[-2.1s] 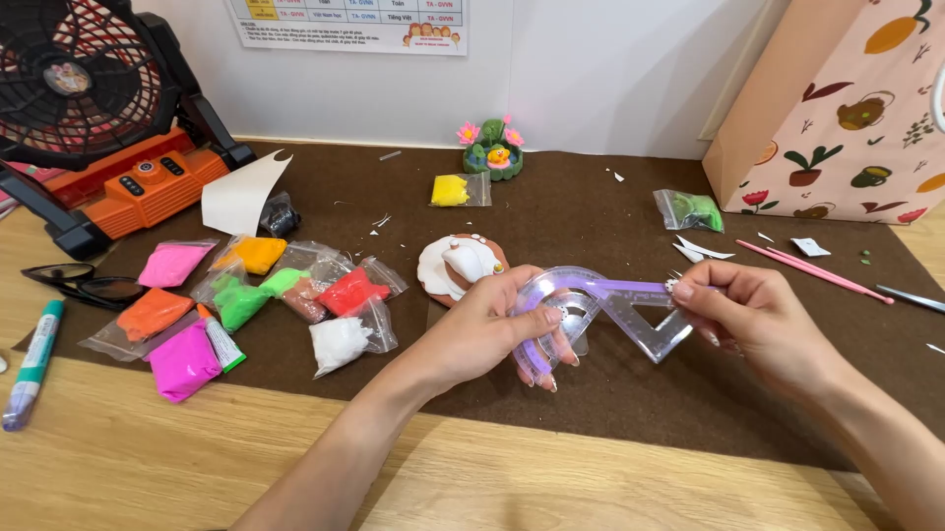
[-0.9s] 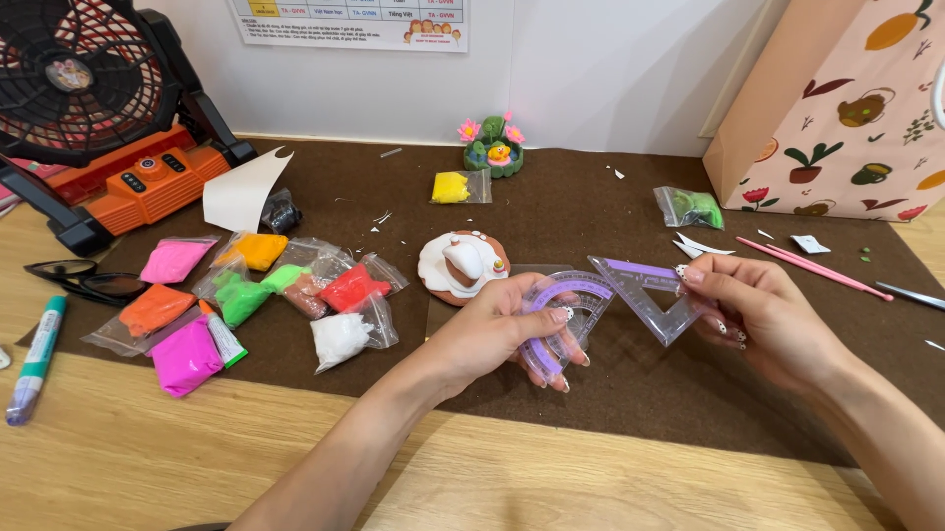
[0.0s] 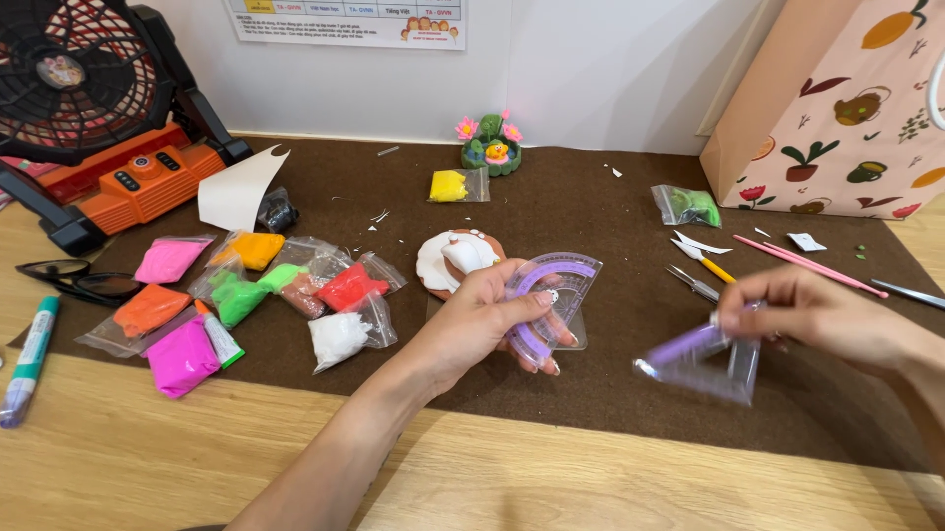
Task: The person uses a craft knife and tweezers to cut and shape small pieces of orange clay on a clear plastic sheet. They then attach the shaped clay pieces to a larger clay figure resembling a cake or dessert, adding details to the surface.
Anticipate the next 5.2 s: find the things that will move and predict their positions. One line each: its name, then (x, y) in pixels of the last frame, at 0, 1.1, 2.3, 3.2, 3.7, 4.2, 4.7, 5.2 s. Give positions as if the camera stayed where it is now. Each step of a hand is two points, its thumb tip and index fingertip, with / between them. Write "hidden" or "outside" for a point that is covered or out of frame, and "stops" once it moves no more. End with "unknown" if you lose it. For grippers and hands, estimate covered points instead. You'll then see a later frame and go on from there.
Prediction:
purple clear protractor: (552, 304) (567, 327) (577, 335) (576, 335) (571, 340) (561, 347) stops
purple clear triangle ruler: (710, 361) (657, 377) stops
metal tweezers: (700, 288) (647, 280) (627, 325) stops
left hand: (553, 296)/(560, 290) (582, 327)/(571, 290) (586, 329)/(581, 299) (584, 330)/(580, 291) (545, 292)/(572, 295) (543, 273)/(565, 299) (545, 277)/(563, 297) (542, 277)/(570, 293)
right hand: (721, 324)/(724, 349) (660, 304)/(633, 269) (614, 330)/(613, 313) (614, 329)/(617, 310) (617, 324)/(612, 306) (620, 324)/(606, 309) (614, 326)/(609, 310) (620, 324)/(617, 310)

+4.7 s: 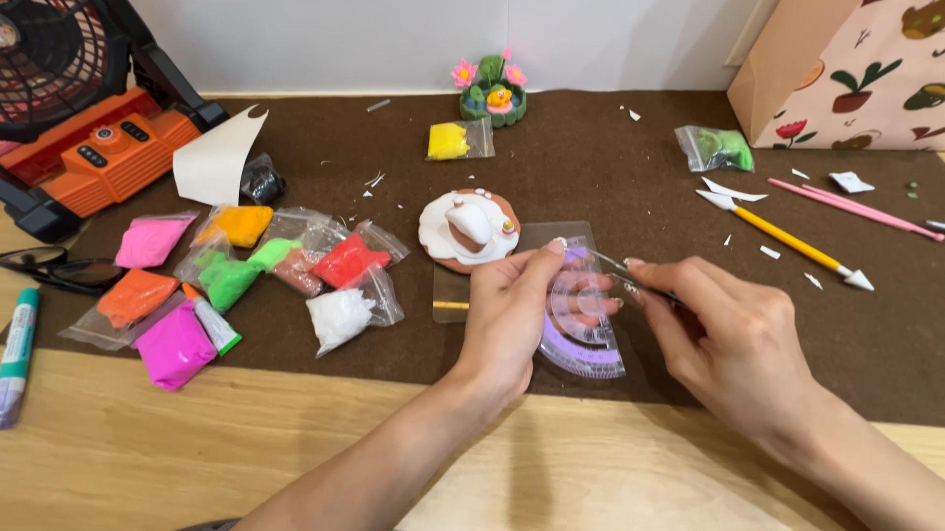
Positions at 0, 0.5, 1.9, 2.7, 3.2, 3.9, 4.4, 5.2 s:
purple clear protractor: (582, 313) (581, 311) (588, 317) (589, 321) (597, 337) (629, 385) stops
metal tweezers: (650, 286) (655, 284) (655, 317) (656, 321) (689, 277) (644, 217) (611, 261) (602, 264)
left hand: (561, 241)/(582, 262) (559, 241)/(590, 257) (575, 253)/(594, 268) (578, 256)/(598, 273) (596, 263)/(616, 280) (491, 258)/(460, 202) (538, 308)/(531, 262) (545, 310)/(534, 271)
right hand: (642, 293)/(637, 276) (648, 290)/(645, 275) (638, 317)/(649, 312) (645, 319)/(648, 314) (682, 285)/(686, 265) (633, 226)/(627, 217) (612, 268)/(603, 255) (608, 270)/(597, 259)

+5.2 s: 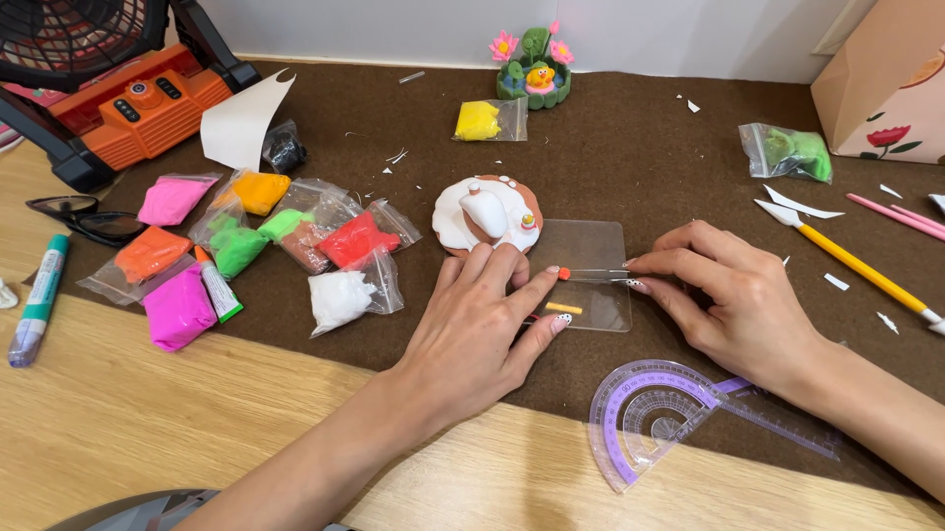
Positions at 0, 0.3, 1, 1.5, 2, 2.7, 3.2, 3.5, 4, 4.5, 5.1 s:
metal tweezers: (635, 276) (637, 274) (664, 262) (683, 250) (686, 258) (691, 237) (720, 271) (727, 276) (738, 254) (731, 259) (731, 260)
small orange clay piece: (564, 273) (564, 273) (570, 278) (559, 286) (548, 294) (635, 252) (677, 278) (659, 283) (628, 247) (635, 254) (638, 257)
left hand: (562, 321)/(555, 275) (562, 317)/(555, 263) (520, 306)/(575, 269) (555, 291)/(545, 288) (547, 287)/(555, 286) (618, 255)/(628, 258) (649, 287)/(672, 276) (644, 277)/(663, 278) (603, 249)/(635, 258) (615, 254)/(651, 263) (616, 257)/(656, 265)
right hand: (641, 284)/(630, 269) (640, 285)/(632, 269) (663, 270)/(656, 259) (675, 255)/(670, 245) (676, 265)/(666, 257) (655, 284)/(652, 250) (670, 302)/(678, 270) (663, 325)/(675, 257) (754, 257)/(742, 251) (739, 268)/(731, 254) (746, 267)/(733, 252)

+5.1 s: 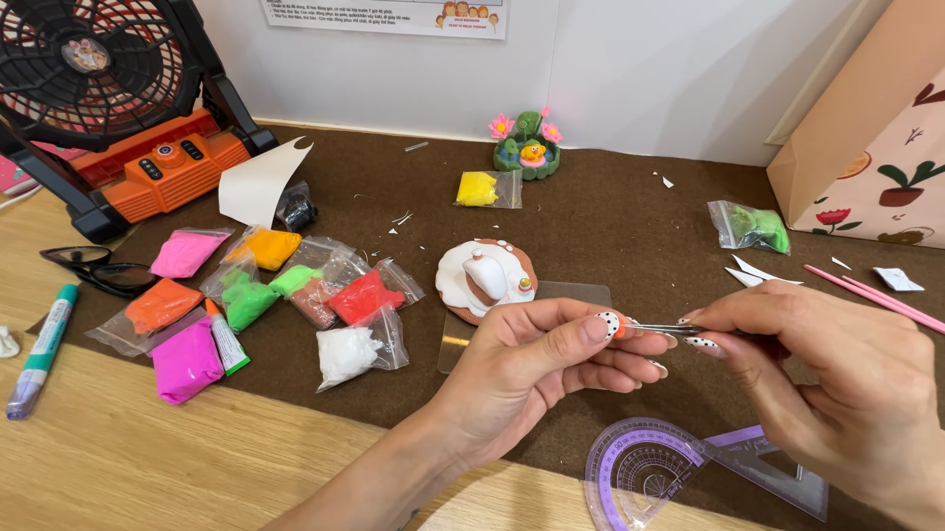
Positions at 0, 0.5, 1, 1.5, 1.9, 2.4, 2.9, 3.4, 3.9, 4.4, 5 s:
metal tweezers: (700, 330) (700, 329) (700, 328) (700, 327) (702, 328) (702, 329) (702, 328) (709, 271) (880, 297) (855, 354) (878, 393)
left hand: (604, 326)/(638, 333) (599, 324)/(631, 330) (600, 325)/(636, 331) (598, 322)/(631, 331) (599, 323)/(632, 331) (600, 321)/(632, 334) (599, 321)/(631, 335) (587, 310)/(623, 321) (587, 323)/(621, 326) (595, 338)/(636, 351) (595, 341)/(637, 352)
right hand: (712, 336)/(701, 323) (712, 333)/(702, 323) (710, 328)/(703, 319) (712, 326)/(703, 316) (710, 331)/(706, 318) (710, 331)/(709, 315) (710, 329)/(707, 314) (734, 301)/(738, 254) (848, 301)/(830, 254) (743, 334)/(747, 336) (733, 354)/(743, 358)

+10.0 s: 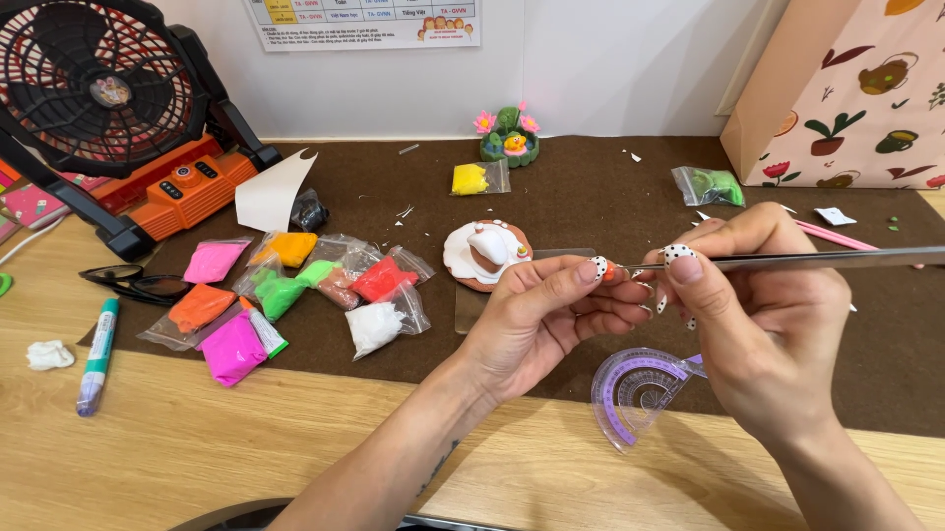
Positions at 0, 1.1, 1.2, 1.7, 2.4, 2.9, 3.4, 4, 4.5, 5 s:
metal tweezers: (783, 261) (784, 263) (784, 262) (783, 263) outside outside outside (665, 298) (592, 296) (580, 297)
small orange clay piece: (608, 271) (609, 273) (610, 273) (610, 273) (610, 307) (579, 313) stops
left hand: (593, 270)/(624, 278) (593, 273)/(624, 279) (593, 272)/(625, 279) (593, 272)/(625, 279) (624, 301)/(608, 315) (587, 308)/(564, 323) (556, 338)/(566, 313) (585, 358)/(569, 298) (583, 355)/(567, 301) (578, 356)/(565, 305)
right hand: (682, 256)/(696, 263) (674, 259)/(693, 264) (676, 258)/(693, 265) (676, 259)/(694, 266) outside outside (901, 362)/(906, 359) (708, 285)/(658, 271) (606, 268)/(626, 278) (586, 264)/(608, 277)

